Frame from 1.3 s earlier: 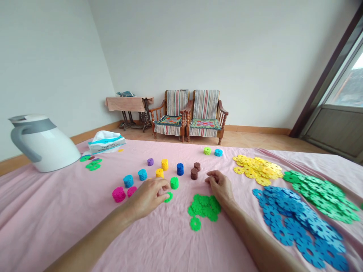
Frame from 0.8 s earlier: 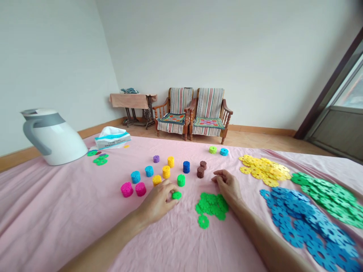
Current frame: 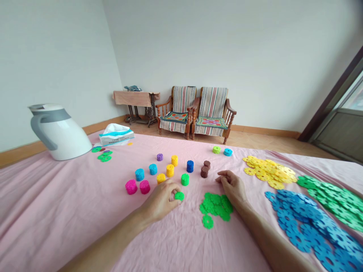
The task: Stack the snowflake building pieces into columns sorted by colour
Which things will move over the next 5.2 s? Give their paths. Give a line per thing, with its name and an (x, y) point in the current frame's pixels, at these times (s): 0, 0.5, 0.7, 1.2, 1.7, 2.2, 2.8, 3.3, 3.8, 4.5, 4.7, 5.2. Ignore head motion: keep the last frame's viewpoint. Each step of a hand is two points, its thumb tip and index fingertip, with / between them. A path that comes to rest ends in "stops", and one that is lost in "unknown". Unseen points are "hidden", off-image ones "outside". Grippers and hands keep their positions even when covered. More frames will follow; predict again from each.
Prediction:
small green snowflake piece: hidden (224, 198) (224, 198) (192, 194) (183, 193) (182, 193) (182, 193) (182, 193) (182, 193) hidden hidden hidden
small green snowflake piece: hidden hidden hidden hidden hidden hidden hidden hidden (209, 197) (184, 192) stops
left hand: (177, 200)/(181, 197) (181, 198)/(184, 193) (183, 198)/(185, 190) (183, 197)/(185, 192) (178, 198)/(178, 198) (180, 199)/(183, 195) (182, 198)/(185, 192) (182, 198)/(185, 193) (181, 198)/(183, 194) (183, 196)/(183, 197) (183, 196)/(183, 197) (181, 197)/(185, 192)
right hand: (221, 177)/(218, 174) (223, 204)/(214, 196) (223, 204)/(214, 197) (197, 199)/(194, 192) (187, 198)/(185, 190) (204, 193)/(200, 193) (214, 206)/(202, 200) (211, 198)/(205, 199) (215, 200)/(208, 196) (188, 192)/(189, 192) (187, 193)/(189, 193) (190, 189)/(191, 191)

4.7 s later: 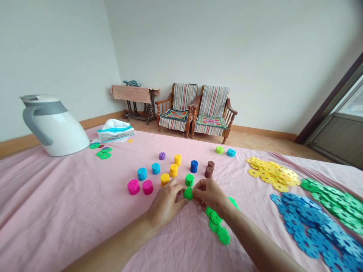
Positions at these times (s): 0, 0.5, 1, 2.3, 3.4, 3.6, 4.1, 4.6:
small green snowflake piece: hidden hidden (231, 198) (226, 195) (194, 194) (188, 191) stops
left hand: (188, 198)/(188, 198) (187, 199)/(190, 193) (187, 197)/(191, 189) (187, 192)/(189, 188) (176, 203)/(175, 211) stops
right hand: (193, 194)/(194, 195) (196, 191)/(197, 193) (234, 200)/(227, 194) (227, 196)/(224, 195) (191, 199)/(194, 192) (187, 196)/(188, 189) (187, 194)/(190, 188) (220, 218)/(214, 210)

